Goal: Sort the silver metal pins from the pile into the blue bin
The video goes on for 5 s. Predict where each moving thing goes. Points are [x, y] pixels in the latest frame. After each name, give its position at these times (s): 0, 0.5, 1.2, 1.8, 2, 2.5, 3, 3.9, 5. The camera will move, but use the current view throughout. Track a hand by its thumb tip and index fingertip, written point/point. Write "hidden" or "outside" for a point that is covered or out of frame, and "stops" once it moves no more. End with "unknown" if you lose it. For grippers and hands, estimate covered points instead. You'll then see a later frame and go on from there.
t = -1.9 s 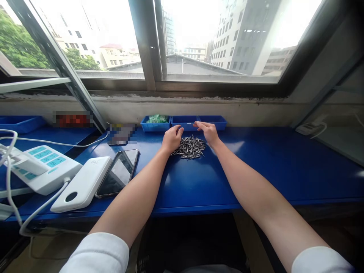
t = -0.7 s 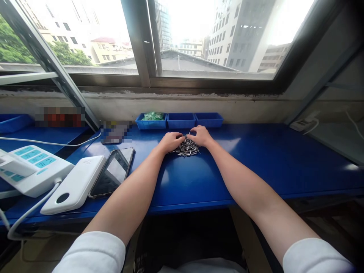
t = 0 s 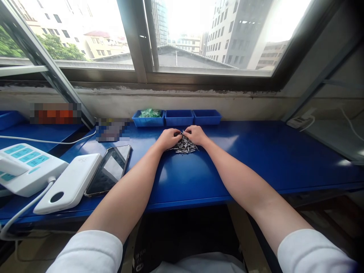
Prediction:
silver metal pin: [183, 133] [182, 128] [181, 126] [180, 127] [180, 126] [181, 126] [187, 118] [208, 112] hidden
left hand: [181, 136]/[183, 134] [182, 134]/[184, 128] [179, 126]/[180, 127] [177, 126]/[179, 128] [177, 127]/[179, 127] [178, 129]/[180, 129] [176, 128]/[176, 123] [185, 136]/[179, 132] [183, 137]/[184, 135]
right hand: [183, 133]/[183, 135] [183, 128]/[182, 131] [182, 125]/[185, 130] [183, 126]/[182, 126] [184, 126]/[182, 126] [186, 126]/[183, 126] [191, 123]/[189, 120] [199, 126]/[205, 114] [183, 133]/[183, 132]

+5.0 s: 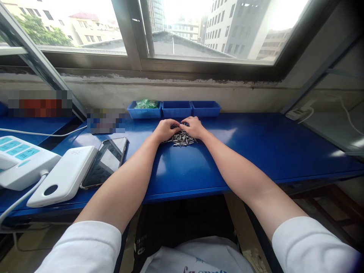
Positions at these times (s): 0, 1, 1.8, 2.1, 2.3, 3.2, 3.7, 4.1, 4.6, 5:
silver metal pin: hidden hidden [180, 120] [177, 120] [177, 119] [205, 102] hidden hidden hidden hidden
silver metal pin: hidden hidden hidden hidden hidden [155, 152] [156, 151] [162, 149] [174, 124] [178, 123]
left hand: [181, 129]/[181, 127] [181, 131]/[180, 133] [179, 122]/[178, 123] [176, 121]/[177, 122] [175, 120]/[176, 121] [179, 129]/[171, 120] [153, 149]/[157, 144] [159, 150]/[157, 149] [176, 124]/[175, 127] [177, 122]/[175, 125]
right hand: [180, 125]/[181, 124] [182, 126]/[181, 125] [181, 117]/[184, 125] [179, 116]/[181, 121] [179, 117]/[180, 120] [196, 116]/[203, 104] [196, 119]/[201, 107] [199, 116]/[205, 106] [199, 119]/[201, 104] [181, 124]/[179, 125]

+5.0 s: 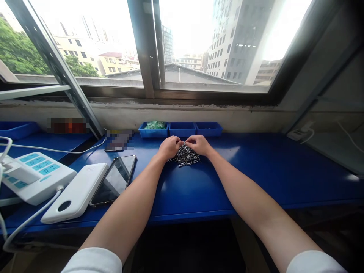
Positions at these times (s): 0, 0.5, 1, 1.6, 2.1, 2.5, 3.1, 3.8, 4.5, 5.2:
silver metal pin: [184, 142] [185, 139] [190, 133] hidden hidden hidden hidden hidden hidden hidden
silver metal pin: hidden hidden hidden hidden hidden hidden [184, 143] [184, 138] [185, 139] [202, 124]
left hand: [183, 142]/[181, 144] [181, 140]/[183, 141] [181, 136]/[178, 128] [170, 140]/[168, 134] [180, 143]/[180, 139] [180, 144]/[181, 142] [180, 144]/[183, 144] [184, 143]/[185, 139] [182, 138]/[182, 144] [177, 136]/[175, 134]
right hand: [187, 144]/[185, 144] [187, 137]/[187, 144] [193, 135]/[191, 131] [200, 140]/[205, 126] [187, 144]/[187, 145] [186, 145]/[186, 146] [185, 146]/[185, 147] [188, 138]/[183, 136] [185, 137]/[187, 141] [198, 136]/[202, 125]

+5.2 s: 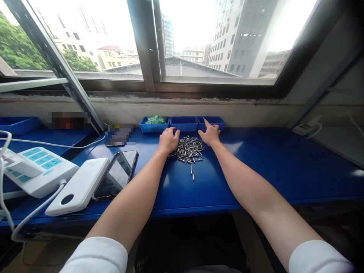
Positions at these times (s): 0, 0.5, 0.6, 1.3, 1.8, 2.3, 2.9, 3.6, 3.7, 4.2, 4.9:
left hand: [179, 130]/[176, 128] [182, 136]/[178, 136] [183, 137]/[179, 137] [187, 143]/[186, 140] [186, 141]/[186, 142] [187, 143]/[185, 144] [185, 142]/[187, 140] [182, 136]/[186, 136] [182, 137]/[186, 137] [185, 137]/[188, 136] [186, 138]/[188, 137]
right hand: [199, 130]/[204, 120] [200, 133]/[207, 122] [201, 133]/[206, 122] [187, 139]/[185, 140] [187, 141]/[186, 142] [188, 143]/[184, 144] [188, 139]/[187, 142] [187, 133]/[188, 140] [186, 136]/[185, 138] [188, 131]/[193, 141] [188, 135]/[190, 140]

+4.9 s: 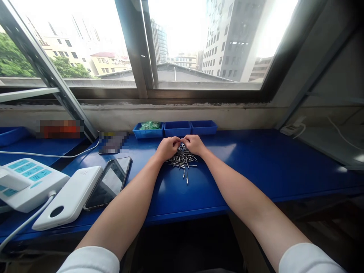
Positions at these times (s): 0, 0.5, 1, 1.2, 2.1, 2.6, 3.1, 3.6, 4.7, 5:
silver metal pin: hidden hidden hidden hidden hidden [196, 129] [182, 138] [181, 136] hidden hidden
left hand: [180, 143]/[182, 142] [179, 141]/[180, 141] [175, 141]/[173, 136] [170, 141]/[171, 137] [179, 146]/[180, 139] [176, 141]/[177, 137] [179, 139]/[181, 139] [176, 138]/[178, 135] [175, 146]/[178, 146] [175, 146]/[178, 146]
right hand: [181, 140]/[184, 145] [181, 140]/[181, 140] [196, 134]/[199, 123] [196, 136]/[200, 123] [198, 137]/[199, 127] [199, 133]/[199, 130] [183, 138]/[185, 137] [187, 137]/[185, 134] [183, 144]/[183, 145] [182, 146]/[182, 148]

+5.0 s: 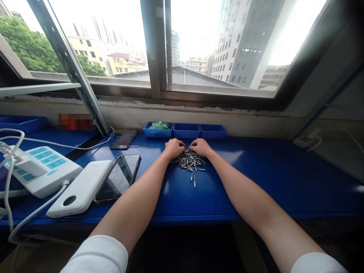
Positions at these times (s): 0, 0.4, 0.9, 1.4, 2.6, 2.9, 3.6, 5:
left hand: [183, 147]/[186, 148] [182, 145]/[186, 144] [185, 143]/[187, 142] [187, 142]/[188, 143] [172, 146]/[175, 146] [174, 149]/[175, 150] [182, 144]/[182, 146] [185, 140]/[187, 142]
right hand: [190, 147]/[190, 149] [192, 144]/[191, 146] [192, 139]/[192, 145] [193, 135]/[192, 143] [206, 131]/[203, 133] [198, 135]/[195, 142] [187, 145]/[186, 145] [191, 142]/[190, 140]

